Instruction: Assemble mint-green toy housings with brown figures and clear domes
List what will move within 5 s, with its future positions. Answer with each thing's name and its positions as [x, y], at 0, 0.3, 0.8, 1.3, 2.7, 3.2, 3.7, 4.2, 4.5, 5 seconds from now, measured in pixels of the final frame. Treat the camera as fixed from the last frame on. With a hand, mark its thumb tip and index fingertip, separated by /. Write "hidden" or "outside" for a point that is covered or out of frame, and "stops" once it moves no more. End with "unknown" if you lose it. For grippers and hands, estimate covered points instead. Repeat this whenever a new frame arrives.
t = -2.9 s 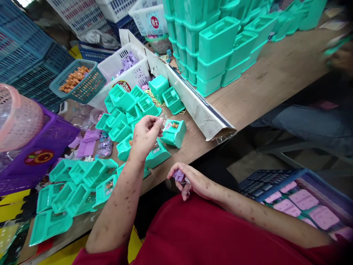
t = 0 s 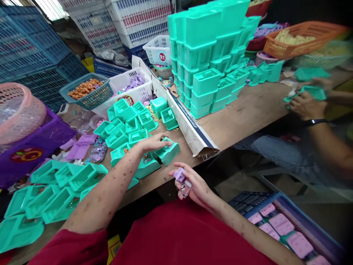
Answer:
handful of small purple and clear toy parts: [180, 176] [178, 173] [172, 180] [145, 183] [161, 179] [164, 176] [165, 177] [170, 180] [166, 184] [169, 187]
small clear plastic dome: hidden hidden hidden [97, 173] [122, 151] [123, 149] hidden hidden hidden hidden
left hand: [173, 143]/[169, 139] [174, 144]/[169, 137] [170, 206]/[170, 197] [93, 175]/[100, 170] [120, 146]/[122, 144] [122, 148]/[125, 144] [126, 151]/[127, 144] [125, 153]/[128, 147] stops
right hand: [181, 168]/[175, 164] [180, 168]/[174, 165] [170, 171]/[170, 171] [138, 177]/[143, 172] [156, 175]/[154, 179] [159, 172]/[157, 176] [160, 173]/[159, 177] [165, 177]/[164, 177] [161, 180]/[160, 182] [165, 182]/[163, 184]

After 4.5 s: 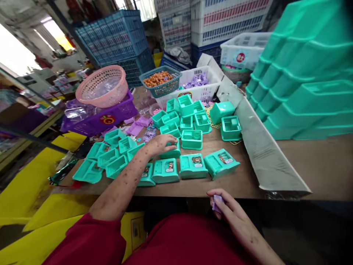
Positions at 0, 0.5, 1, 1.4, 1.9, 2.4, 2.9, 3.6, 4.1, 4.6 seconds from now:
mint-green toy housing with brown figure: [221, 163] [221, 163] [221, 163] [221, 163] [221, 163] [221, 163] [221, 163] [221, 163] [228, 171] [226, 170]
mint-green toy housing with brown figure: [146, 175] [146, 175] [146, 175] [146, 175] [146, 175] [146, 175] [140, 173] stops
handful of small purple and clear toy parts: [218, 203] [222, 208] [224, 209] [229, 220] [218, 216] [215, 214] hidden hidden [235, 210] [236, 186]
small clear plastic dome: [225, 158] [225, 158] [225, 158] [225, 158] [225, 158] [225, 158] [225, 158] [225, 158] [239, 170] hidden
left hand: [176, 147]/[179, 144] [178, 146]/[178, 143] [178, 146]/[177, 143] [177, 145]/[177, 137] [177, 146]/[173, 142] [160, 159]/[160, 155] [160, 188]/[158, 167] [168, 200]/[165, 184] [166, 194]/[166, 178] [188, 185]/[183, 160]
right hand: [215, 196]/[208, 196] [220, 201]/[211, 199] [223, 201]/[212, 199] [231, 210]/[215, 204] [220, 207]/[206, 203] [211, 202]/[206, 211] [183, 182]/[167, 169] [194, 205]/[178, 189] [229, 204]/[223, 183] [229, 180]/[229, 162]

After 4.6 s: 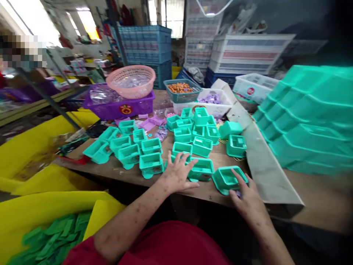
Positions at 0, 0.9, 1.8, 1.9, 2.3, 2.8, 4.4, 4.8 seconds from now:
mint-green toy housing with brown figure: [229, 180] [211, 179] [177, 166] [174, 168] [174, 170] [176, 170] stops
mint-green toy housing with brown figure: [201, 169] [181, 155] [178, 148] stops
mint-green toy housing with brown figure: [175, 165] [159, 152] [156, 150] stops
mint-green toy housing with brown figure: [151, 163] [136, 163] [134, 166] stops
mint-green toy housing with brown figure: [182, 150] [166, 141] [163, 137] stops
handful of small purple and clear toy parts: [239, 194] [222, 188] [210, 171] [213, 172] [211, 160] [176, 155] hidden hidden
left hand: [197, 184]/[196, 161] [173, 161]/[173, 149] [168, 169]/[170, 169] [165, 167]/[169, 167] [174, 165]/[177, 159] [175, 157]/[179, 156] [169, 171]/[170, 171] [180, 181]/[183, 178]
right hand: [233, 188]/[235, 173] [214, 186]/[213, 172] [212, 172]/[208, 160] [215, 173]/[209, 161] [210, 160]/[208, 151] [197, 165]/[190, 156] [220, 179]/[217, 183] [210, 157]/[208, 150]

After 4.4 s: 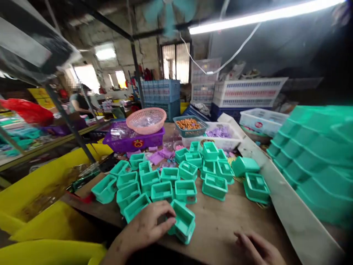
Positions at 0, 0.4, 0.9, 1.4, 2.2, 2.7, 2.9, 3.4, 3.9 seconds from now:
mint-green toy housing with brown figure: [183, 220] [182, 215] [184, 212] [177, 208] stops
empty mint-green toy housing: [215, 186] [215, 186] [227, 203] [216, 221] [211, 207] [213, 210] [216, 217] [217, 222] [215, 221]
empty mint-green toy housing: [256, 188] [256, 188] [256, 188] [256, 181] [244, 216] [244, 221] [248, 226] [249, 234] [256, 237]
left hand: [175, 221]/[176, 220] [188, 235]/[192, 230] [188, 218]/[193, 209] [232, 249]/[211, 224] [204, 200]/[213, 196] [209, 201]/[217, 199] [211, 204]/[220, 206] [224, 211]/[215, 200] [185, 169]/[185, 167]
right hand: [238, 233]/[236, 239] [222, 199]/[218, 189] [227, 207]/[225, 201] [236, 191]/[238, 176] [264, 233]/[256, 234] [260, 228]/[246, 208] [263, 225]/[239, 202] [241, 224]/[235, 210] [226, 179]/[221, 170]

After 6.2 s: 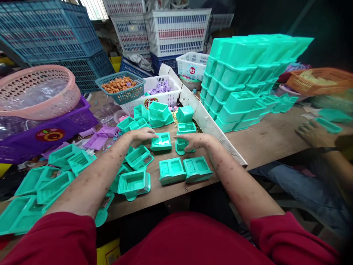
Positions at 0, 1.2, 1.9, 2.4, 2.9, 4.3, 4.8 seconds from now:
empty mint-green toy housing: [185, 114] [185, 114] [185, 114] [185, 114] [183, 116] hidden [181, 137]
empty mint-green toy housing: [161, 142] [167, 146] [163, 151] stops
empty mint-green toy housing: [184, 146] [189, 140] [195, 145] [186, 149] [188, 153] stops
empty mint-green toy housing: [139, 129] [139, 129] [151, 142] [159, 138] stops
left hand: [158, 139]/[154, 139] [162, 152]/[166, 144] [152, 140]/[156, 133] [158, 136]/[163, 132] [158, 147]/[159, 141] [155, 147]/[155, 140] [153, 145]/[152, 142]
right hand: [186, 149]/[174, 136] [188, 147]/[192, 151] [197, 136]/[191, 135] [194, 143]/[184, 139] [184, 120]/[183, 111] unknown

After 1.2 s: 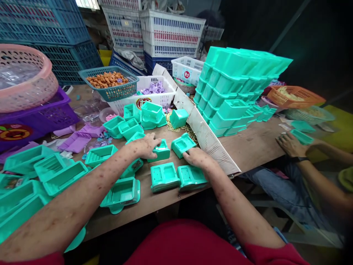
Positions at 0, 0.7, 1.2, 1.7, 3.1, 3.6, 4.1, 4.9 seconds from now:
empty mint-green toy housing: [179, 119] [179, 119] [179, 119] [177, 120] hidden [174, 142] [174, 133] [173, 142]
empty mint-green toy housing: [183, 145] [189, 150] [180, 154] [182, 158] stops
empty mint-green toy housing: [136, 138] [145, 144] [154, 142] [153, 141] stops
left hand: [155, 157]/[159, 148] [144, 144]/[149, 135] [151, 139]/[156, 135] [151, 152]/[152, 144] [147, 151]/[147, 144] [145, 150]/[144, 146] [144, 151]/[144, 145] [168, 172]/[161, 144]
right hand: [182, 152]/[186, 156] [191, 141]/[185, 139] [188, 148]/[178, 143] [179, 123]/[179, 115] unknown

